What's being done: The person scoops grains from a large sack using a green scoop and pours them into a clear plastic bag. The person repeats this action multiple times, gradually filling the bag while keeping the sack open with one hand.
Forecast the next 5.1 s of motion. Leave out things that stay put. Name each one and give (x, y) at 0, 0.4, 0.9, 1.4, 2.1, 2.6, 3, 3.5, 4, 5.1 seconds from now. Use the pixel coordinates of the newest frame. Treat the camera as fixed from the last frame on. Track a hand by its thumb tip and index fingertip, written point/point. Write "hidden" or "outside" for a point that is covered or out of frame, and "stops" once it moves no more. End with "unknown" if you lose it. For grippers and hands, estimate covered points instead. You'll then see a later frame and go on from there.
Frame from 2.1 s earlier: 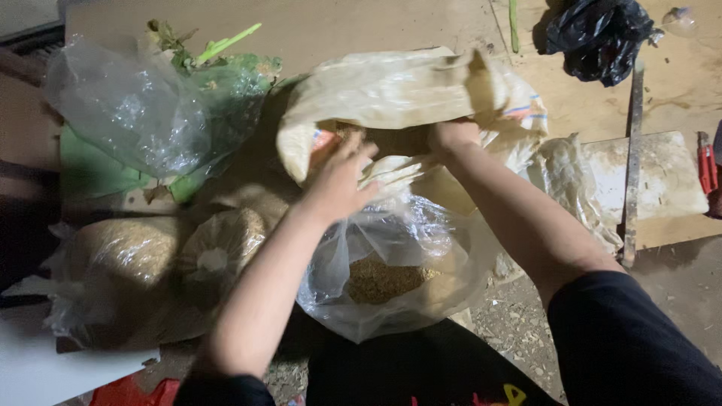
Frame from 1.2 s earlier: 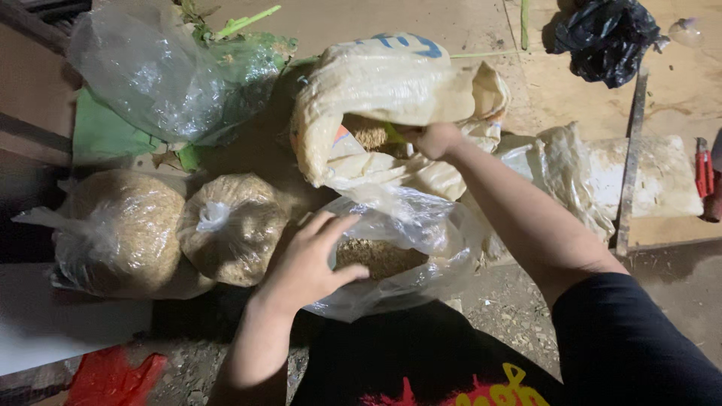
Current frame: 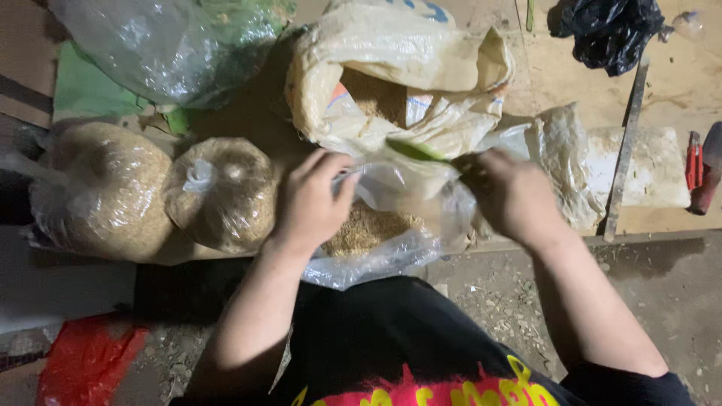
green plastic scoop: (423, 153) (406, 99) hidden hidden (409, 113) (429, 108) (436, 142) (401, 214) (384, 199) hidden
large cream woven sack with blue lettering: (395, 81) (405, 75) (403, 101) (402, 97) (391, 87) (391, 87) (391, 87) (391, 87) (391, 87) (388, 98)
open clear plastic bag of grain: (384, 226) (398, 216) (398, 216) (398, 216) (399, 218) (396, 218) (387, 220) (373, 225) (380, 223) (385, 241)
left hand: (358, 171)/(357, 165) (378, 104)/(383, 98) (366, 84)/(363, 72) (372, 86)/(365, 67) (372, 185)/(369, 168) (379, 237)/(375, 221) (375, 261)/(374, 236) (346, 261)/(341, 249) (295, 261)/(293, 251) (366, 122)/(354, 115)
right hand: (456, 175)/(457, 164) (422, 113)/(415, 91) (400, 101)/(395, 86) (401, 114)/(396, 100) (427, 118)/(418, 109) (451, 112)/(441, 107) (467, 148)/(450, 143) (428, 217)/(409, 207) (428, 234)/(414, 209) (388, 103)/(390, 95)

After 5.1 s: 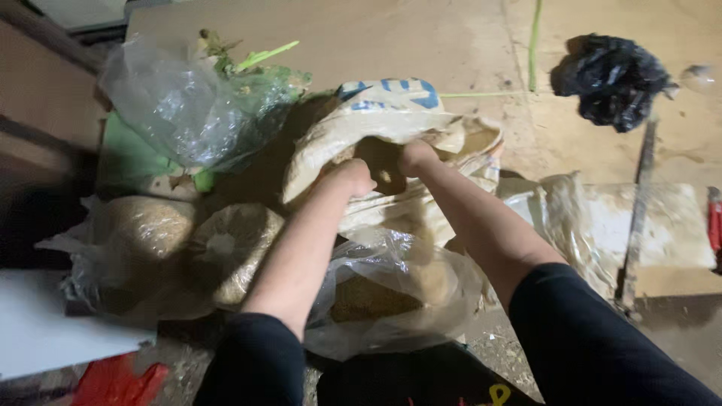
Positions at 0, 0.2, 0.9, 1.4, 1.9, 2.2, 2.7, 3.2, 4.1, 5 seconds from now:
green plastic scoop: hidden hidden hidden hidden (403, 187) (407, 201) (390, 275) (389, 245) (394, 156) hidden
large cream woven sack with blue lettering: (393, 158) (392, 165) (393, 170) (396, 158) (385, 154) (386, 155) (377, 168) (365, 173) (377, 161) (388, 157)
left hand: (369, 181)/(360, 172) (370, 171)/(361, 159) (363, 178)/(360, 157) (362, 198)/(370, 163) (356, 208)/(360, 193) (350, 206)/(356, 194) (328, 223)/(331, 213) (317, 256)/(319, 247) (365, 176)/(358, 139) (360, 199)/(354, 142)
right hand: (395, 159)/(399, 151) (390, 160)/(393, 150) (391, 181)/(385, 172) (403, 186)/(403, 180) (415, 197)/(413, 186) (428, 215)/(423, 207) (418, 286)/(407, 270) (425, 269)/(411, 255) (420, 164)/(407, 148) (407, 175)/(408, 173)

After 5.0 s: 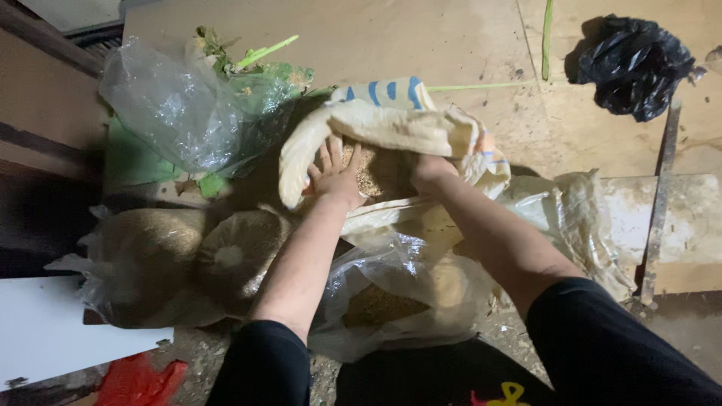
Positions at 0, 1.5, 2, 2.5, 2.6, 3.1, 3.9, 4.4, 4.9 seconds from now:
green plastic scoop: hidden (402, 212) (401, 288) (388, 294) (396, 289) (424, 207) hidden hidden (385, 189)
large cream woven sack with blue lettering: (393, 156) (380, 167) (381, 161) stops
open clear plastic bag of grain: (395, 295) (395, 295) (400, 281) (396, 285) (396, 285) (387, 289) stops
left hand: (366, 201)/(357, 142) (329, 240)/(330, 212) (324, 276)/(321, 259) (302, 270)/(302, 269) (301, 270)/(302, 270) (323, 246)/(325, 228) (346, 214)/(342, 165) (361, 203)/(347, 173) (355, 186)/(343, 174)
right hand: (415, 170)/(416, 167) (437, 231)/(422, 217) (433, 313)/(421, 295) (425, 332)/(416, 311) (431, 328)/(427, 308) (450, 232)/(452, 216) (415, 177)/(415, 175) (394, 195)/(390, 190) (394, 190)/(387, 184)

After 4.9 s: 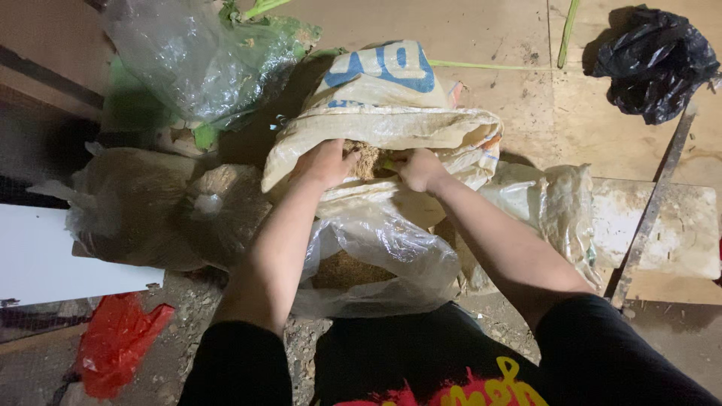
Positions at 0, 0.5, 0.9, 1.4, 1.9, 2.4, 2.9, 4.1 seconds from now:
green plastic scoop: (386, 164) (389, 171) (392, 181) (398, 244) (369, 260) (393, 182) hidden (368, 151)
large cream woven sack with blue lettering: (381, 130) (385, 136) (384, 127) (365, 144) (361, 144) (361, 144) (376, 126) (372, 131)
left hand: (355, 157)/(345, 144) (352, 167)/(348, 166) (339, 172)/(341, 173) (316, 223)/(309, 222) (295, 262)/(289, 256) (328, 211)/(328, 212) (354, 108)/(333, 62) (335, 161)/(330, 137)
right hand: (394, 166)/(388, 159) (402, 174)/(393, 164) (414, 197)/(399, 184) (427, 271)/(419, 250) (394, 304)/(388, 276) (413, 205)/(420, 202) (404, 124)/(409, 114) (377, 162)/(376, 160)

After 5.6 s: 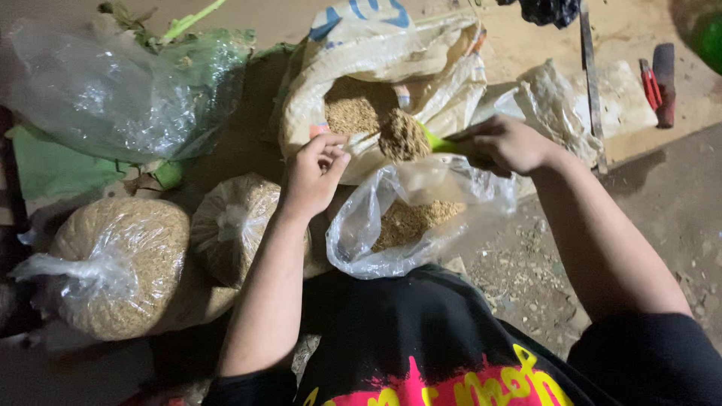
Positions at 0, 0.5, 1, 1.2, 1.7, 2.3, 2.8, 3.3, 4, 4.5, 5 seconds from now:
green plastic scoop: (422, 140) (445, 196) (463, 130) (445, 98) (375, 99) (364, 115) (356, 125) (371, 127) (413, 132) (418, 181) (404, 126)
large cream woven sack with blue lettering: (381, 90) (383, 90) (383, 90) (383, 90) (375, 89) (370, 90) (367, 97) (374, 89) (382, 77) (385, 87) (385, 87)
open clear plastic bag of grain: (412, 217) (421, 210) (421, 205) (417, 208) (401, 222) (401, 222) (401, 222) (401, 222) (401, 222) (395, 218) (404, 218)
left hand: (347, 159)/(346, 144) (368, 215)/(351, 193) (356, 203)/(345, 198) (356, 184)/(350, 177) (350, 140)/(337, 118) (348, 145)/(321, 114) (342, 135)/(330, 113) (361, 130)/(339, 104) (343, 159)/(340, 149) (351, 204)/(345, 196) (350, 189)/(342, 177)
right hand: (469, 145)/(446, 143) (479, 217)/(460, 198) (497, 158)/(494, 144) (478, 121)/(478, 113) (401, 98)/(386, 91) (372, 122)/(366, 122) (371, 130)/(364, 129) (394, 127)/(379, 120) (450, 125)/(426, 125) (462, 184)/(449, 173) (436, 134)/(420, 127)

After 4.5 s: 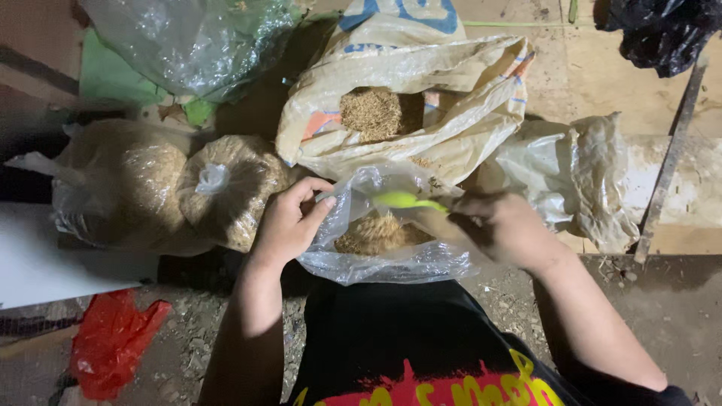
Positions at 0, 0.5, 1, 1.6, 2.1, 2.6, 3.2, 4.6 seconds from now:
green plastic scoop: (406, 201) (425, 135) (395, 121) (385, 121) (396, 115) (407, 128) (381, 222) (477, 120)
large cream woven sack with blue lettering: (400, 96) (400, 96) (411, 93) (408, 83) (410, 83) (404, 85) (392, 102) (392, 102)
left hand: (333, 201)/(331, 190) (341, 184)/(338, 169) (350, 112)/(353, 88) (359, 124)/(360, 104) (359, 115)/(358, 85) (338, 124)/(339, 120) (303, 183)/(303, 183) (338, 206)/(321, 163)
right hand: (451, 220)/(442, 204) (455, 154)/(443, 141) (408, 135)/(413, 135) (393, 128)/(388, 120) (417, 123)/(409, 116) (438, 138)/(421, 130) (436, 231)/(422, 223) (500, 169)/(508, 164)

